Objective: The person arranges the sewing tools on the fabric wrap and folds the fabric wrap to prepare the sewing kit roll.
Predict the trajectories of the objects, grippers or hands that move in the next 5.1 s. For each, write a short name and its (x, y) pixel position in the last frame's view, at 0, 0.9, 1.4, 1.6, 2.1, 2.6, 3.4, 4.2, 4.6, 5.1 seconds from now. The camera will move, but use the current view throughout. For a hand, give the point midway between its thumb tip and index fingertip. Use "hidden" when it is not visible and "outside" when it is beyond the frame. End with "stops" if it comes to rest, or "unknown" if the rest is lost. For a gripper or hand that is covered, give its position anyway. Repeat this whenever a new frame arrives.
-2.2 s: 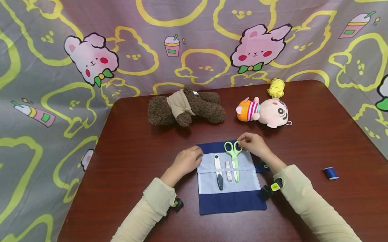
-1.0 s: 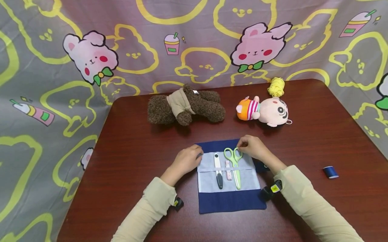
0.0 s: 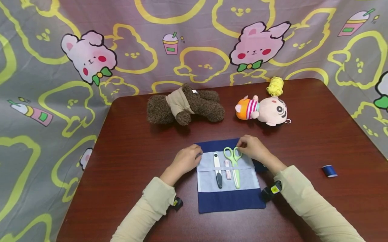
blue thread spool: (329, 171) (329, 171) (328, 170) (328, 169) (319, 162) (261, 150) (207, 162) (204, 165) stops
right hand: (238, 149) (317, 155) (326, 169) (326, 169) (316, 161) (263, 148) (207, 164) (203, 164) (202, 168) (204, 168)

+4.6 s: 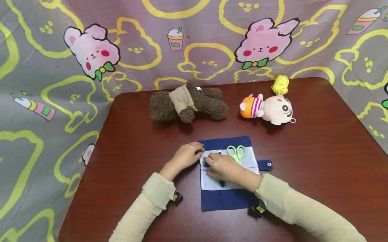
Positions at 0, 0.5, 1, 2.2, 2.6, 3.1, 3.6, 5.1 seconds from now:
light green scissors: (238, 159) (238, 159) (238, 159) (240, 161) (237, 157) (230, 154) (228, 157) (228, 157)
blue thread spool: (207, 164) (207, 164) (208, 169) (211, 170) (216, 175) (229, 178) hidden hidden
navy blue fabric wrap: (230, 173) (230, 173) (230, 173) (234, 171) (236, 166) (233, 161) stops
left hand: (203, 152) (203, 152) (203, 152) (202, 157) (200, 167) (207, 180) (213, 180) (208, 181)
right hand: (205, 166) (208, 166) (206, 168) (209, 207) (232, 205) (256, 184) (268, 179) (260, 180)

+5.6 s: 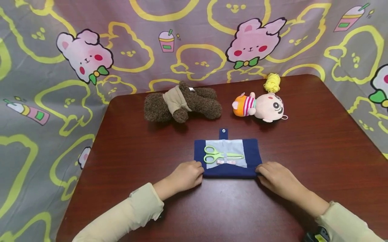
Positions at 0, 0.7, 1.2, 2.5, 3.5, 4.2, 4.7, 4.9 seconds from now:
light green scissors: (221, 155) (213, 154) hidden hidden hidden hidden hidden hidden
left hand: (200, 176) (202, 162) (202, 159) (201, 152) (200, 150) stops
right hand: (258, 174) (261, 158) (259, 153) (257, 148) (257, 144) stops

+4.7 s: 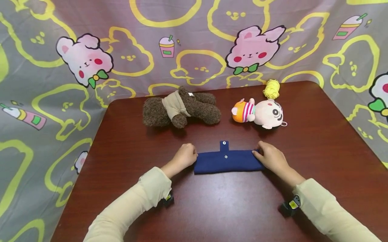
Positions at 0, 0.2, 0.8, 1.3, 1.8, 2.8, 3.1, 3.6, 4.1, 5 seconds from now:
left hand: (195, 156) (196, 157) (197, 157) (198, 162) (198, 164) (197, 165) (198, 163) (196, 158) stops

